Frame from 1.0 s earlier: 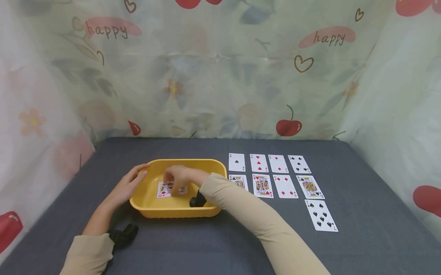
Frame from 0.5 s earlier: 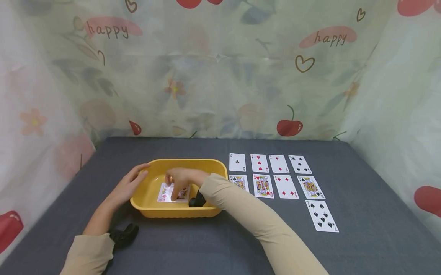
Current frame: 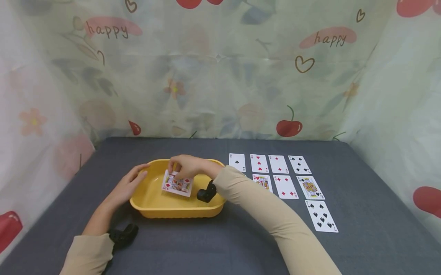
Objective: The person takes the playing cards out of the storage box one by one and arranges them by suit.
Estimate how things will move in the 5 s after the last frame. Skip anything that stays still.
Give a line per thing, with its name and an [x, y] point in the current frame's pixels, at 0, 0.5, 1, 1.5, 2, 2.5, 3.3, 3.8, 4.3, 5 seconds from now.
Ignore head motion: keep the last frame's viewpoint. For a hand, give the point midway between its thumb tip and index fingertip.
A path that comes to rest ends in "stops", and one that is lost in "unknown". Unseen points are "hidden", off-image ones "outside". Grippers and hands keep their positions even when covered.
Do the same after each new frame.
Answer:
queen of diamonds playing card: [178, 184] [187, 175] [203, 173] [220, 173] [246, 172] [268, 178] [294, 205] [295, 214] stops
right hand: [175, 175] [185, 166] [202, 163] [221, 162] [246, 160] [268, 165] [295, 190] [296, 198] [294, 199] [292, 186]

